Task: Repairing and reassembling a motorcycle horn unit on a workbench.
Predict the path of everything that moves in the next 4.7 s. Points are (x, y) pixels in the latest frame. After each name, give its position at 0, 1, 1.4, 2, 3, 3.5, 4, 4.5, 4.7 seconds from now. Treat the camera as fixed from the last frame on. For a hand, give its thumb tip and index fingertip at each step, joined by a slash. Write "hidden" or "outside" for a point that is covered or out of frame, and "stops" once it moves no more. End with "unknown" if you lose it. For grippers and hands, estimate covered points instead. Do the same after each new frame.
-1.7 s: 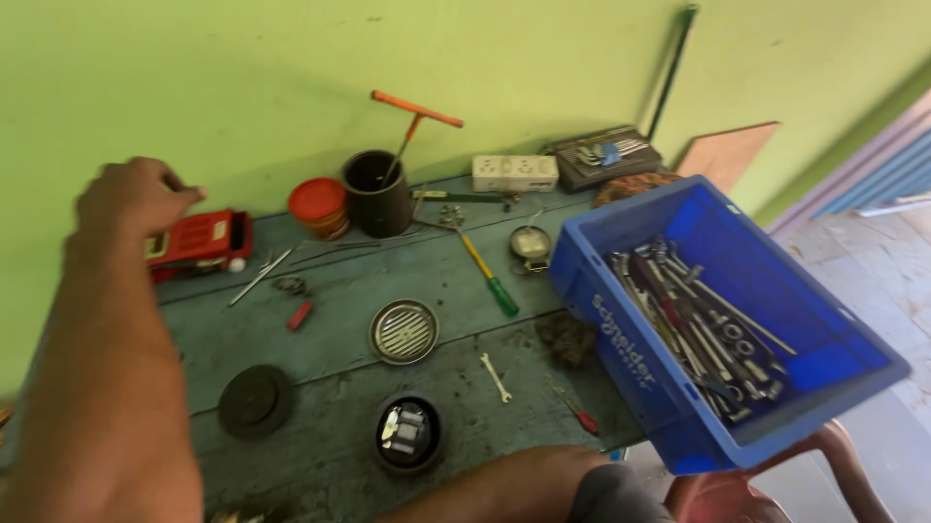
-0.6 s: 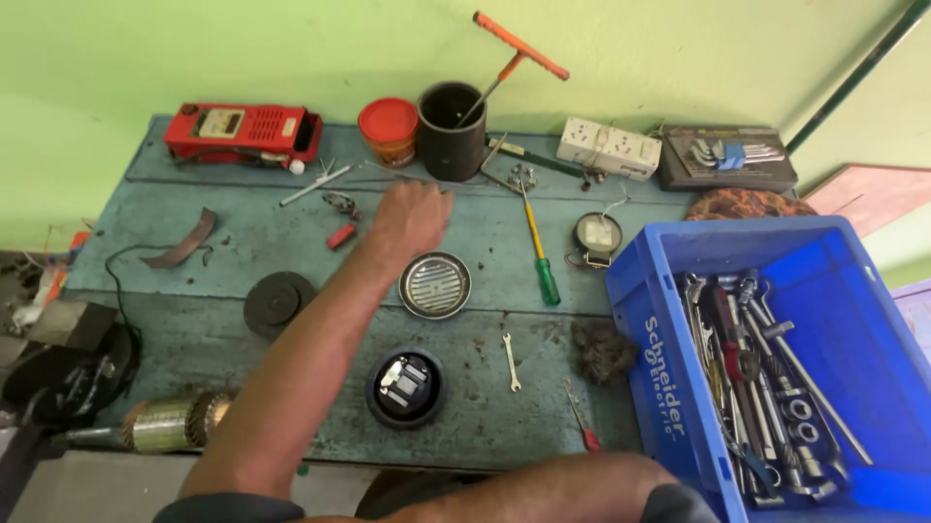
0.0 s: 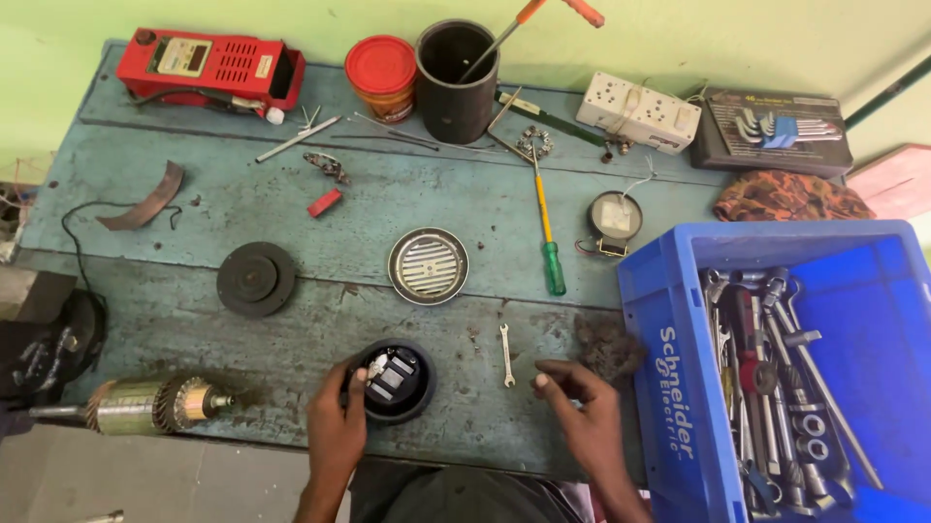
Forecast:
black horn diaphragm disc with metal plate: (256, 279) (256, 279) (256, 279) (256, 279) (324, 348) (354, 402) (356, 390) (356, 372) (352, 373)
round black horn housing with coil: (393, 381) (402, 341) (401, 341) (420, 335) stops
dirty brown rag wad: (610, 347) (610, 347) (610, 347) (610, 347) (620, 343) (340, 384) (408, 369) (352, 419) (382, 403)
left hand: (364, 369)/(357, 355) (368, 325)/(375, 311) (354, 329)/(369, 313) (320, 320)/(328, 305) (236, 322)/(321, 300) (331, 346)/(384, 346) (302, 365)/(363, 325) (287, 349)/(343, 303) (286, 349)/(338, 305)
right hand: (538, 382)/(537, 367) (441, 398)/(448, 381) (351, 455)/(357, 437) (438, 448)/(447, 410) (602, 358)/(600, 338) (352, 411)/(317, 405) (405, 393)/(414, 371) (351, 455)/(335, 428) (374, 427)/(361, 411)

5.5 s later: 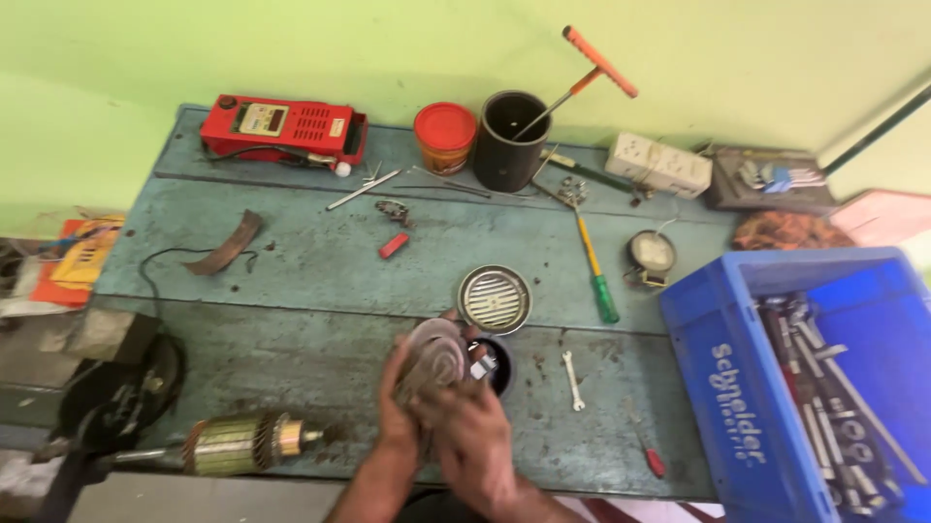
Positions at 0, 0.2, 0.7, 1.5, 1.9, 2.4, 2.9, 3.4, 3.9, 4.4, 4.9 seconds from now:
black horn diaphragm disc with metal plate: (435, 360) (427, 365) (413, 366) (409, 388) (396, 386) (363, 383) (391, 397) (380, 389) (393, 404) (416, 424) (423, 421)
dirty brown rag wad: (425, 392) (424, 410) (450, 391) (630, 354) (642, 363) stops
brown sandpaper strip: (231, 247) (231, 247) (231, 247) (231, 247) (231, 247) (231, 247) (288, 243) (453, 399) (475, 459) (447, 419) (445, 432)
left hand: (401, 339)/(448, 314) (384, 338)/(438, 314) (379, 352)/(420, 306) (369, 366)/(418, 346) (375, 371)/(382, 362) (276, 283)/(262, 281) (246, 264)/(239, 251) (396, 422)/(380, 379) (395, 459)/(395, 376) (421, 472)/(420, 394) (419, 453)/(421, 400)
right hand: (440, 418)/(432, 399) (449, 435)/(427, 421) (453, 413)/(442, 384) (624, 345)/(629, 332) (510, 372)/(521, 342) (392, 407)/(386, 391) (423, 439)/(403, 413) (483, 364)/(465, 355) (488, 396)/(469, 414) (426, 410)/(447, 412) (428, 417)/(448, 425)

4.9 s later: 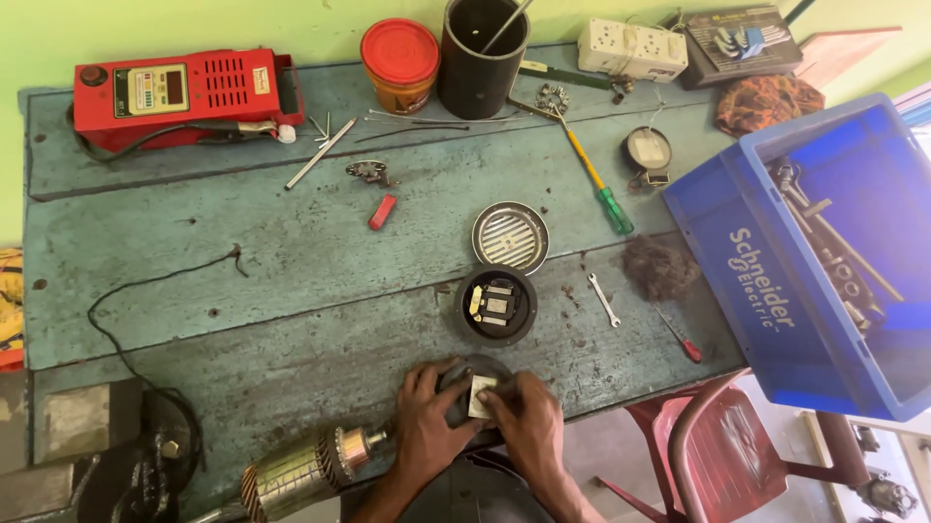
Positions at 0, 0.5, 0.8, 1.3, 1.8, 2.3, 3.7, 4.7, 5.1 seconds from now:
black horn diaphragm disc with metal plate: (479, 394) (477, 390) (478, 395) (492, 399) (554, 405) stops
brown sandpaper strip: (499, 395) (499, 379) (498, 387) (511, 399) (568, 387) (575, 406) (571, 410) (555, 412) (568, 414)
left hand: (485, 425)/(468, 375) (487, 422)/(468, 376) (487, 421)/(468, 375) (499, 428)/(484, 369) (565, 426)/(552, 377) (565, 419)/(543, 379) (564, 429)/(544, 379) (560, 430)/(544, 381) (556, 432)/(545, 381)
right hand: (482, 389)/(504, 389) (479, 386)/(501, 386) (480, 387)/(502, 386) (498, 402)/(516, 397) (560, 389)/(578, 387) (562, 396)/(582, 398) (559, 405)/(577, 401) (560, 419)/(573, 402) (565, 426)/(576, 410)

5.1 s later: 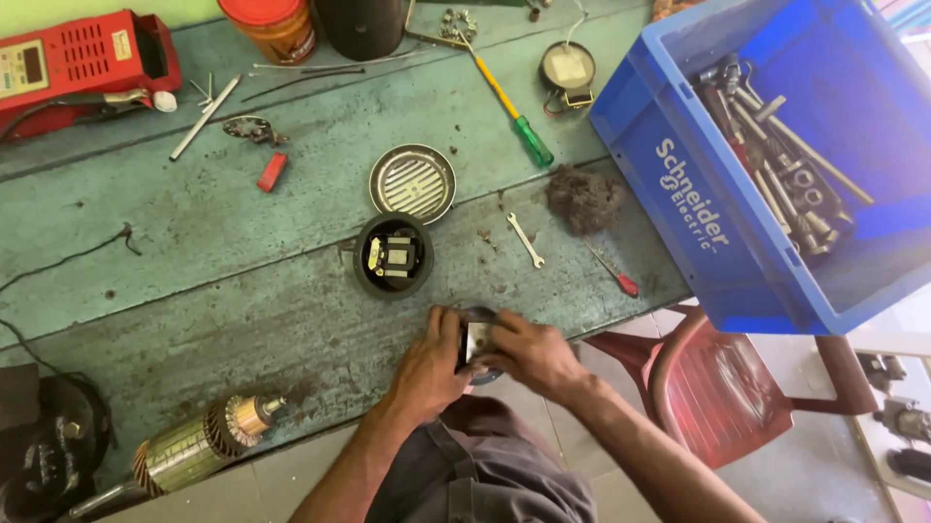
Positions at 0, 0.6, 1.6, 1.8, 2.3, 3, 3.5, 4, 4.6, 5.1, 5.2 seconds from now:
brown sandpaper strip: (492, 353) (497, 341) (495, 321) (503, 339) (501, 353) (489, 317) (495, 347) (495, 331) (485, 332) (473, 320) (489, 340)
right hand: (482, 364)/(492, 347) (479, 356)/(495, 339) (483, 329)/(506, 334) (485, 332)/(504, 337) (483, 337)/(506, 345) (479, 323)/(500, 329) (478, 333)/(501, 338) (474, 334)/(494, 337) (469, 337)/(485, 329) (467, 335)/(484, 324) (470, 345)/(487, 333)

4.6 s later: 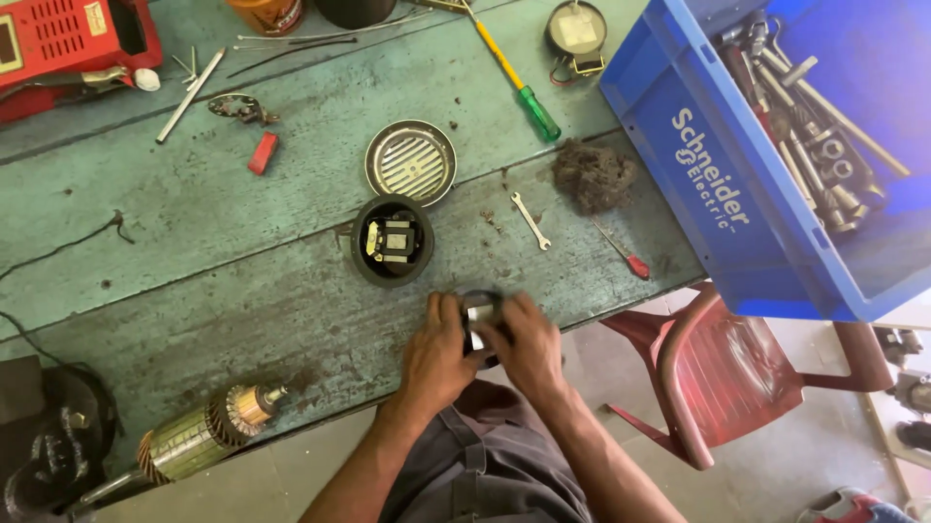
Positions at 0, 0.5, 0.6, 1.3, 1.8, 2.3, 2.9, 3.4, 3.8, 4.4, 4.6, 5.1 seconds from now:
black horn diaphragm disc with metal plate: (480, 325) (482, 337) (482, 327) (480, 336) (479, 329) (480, 329) (481, 327) (482, 338) (489, 336) (482, 340) (497, 341) (482, 315)
brown sandpaper strip: (493, 321) (481, 309) (498, 330) (496, 322) (492, 338) (502, 309) (508, 311) (490, 309) (500, 319) (573, 249) (572, 268) (572, 268)
left hand: (483, 353)/(460, 309) (488, 360)/(461, 312) (484, 359)/(460, 310) (485, 358)/(459, 313) (488, 355)/(459, 312) (490, 357)/(461, 310) (488, 355)/(459, 308) (490, 362)/(464, 313) (494, 363)/(465, 316) (498, 367)/(446, 320) (467, 351)/(416, 298) (386, 284)/(484, 261)
right hand: (477, 327)/(493, 318) (475, 325)/(492, 314) (478, 335)/(495, 323) (472, 323)/(496, 319) (474, 332)/(497, 329) (484, 323)/(509, 325) (488, 319)/(515, 326) (481, 323)/(503, 321) (486, 336)/(507, 325) (561, 294)/(553, 279) (557, 318)/(551, 347) (591, 220)/(598, 204)

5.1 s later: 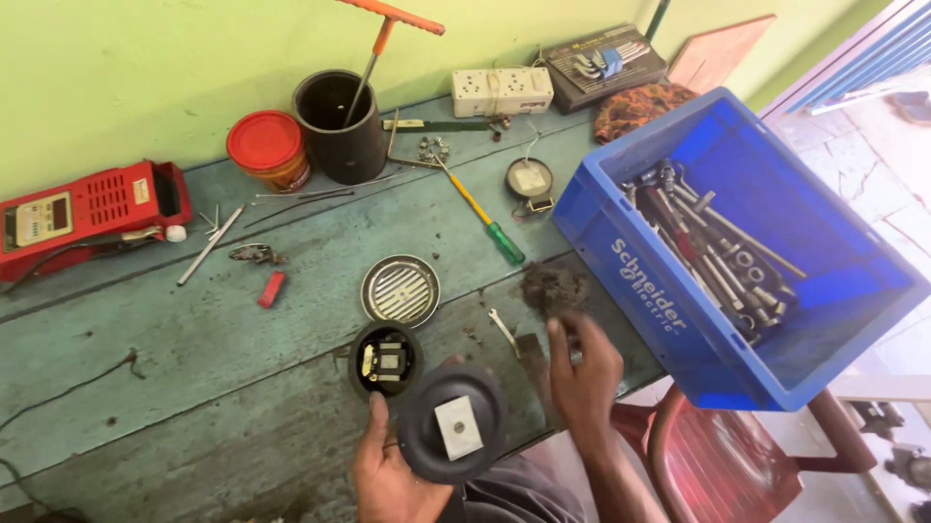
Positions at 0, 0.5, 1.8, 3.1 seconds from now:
black horn diaphragm disc with metal plate: (452, 423) (484, 400) (437, 357) (463, 395)
dirty brown rag wad: (556, 289) (499, 353) (464, 405) (477, 354)
left hand: (367, 398)/(453, 373) (423, 371)/(461, 355) (408, 364)/(407, 309) (399, 366)/(452, 342)
right hand: (549, 329)/(555, 314) (530, 351)/(511, 328) (483, 430)/(457, 393) (502, 363)/(470, 351)

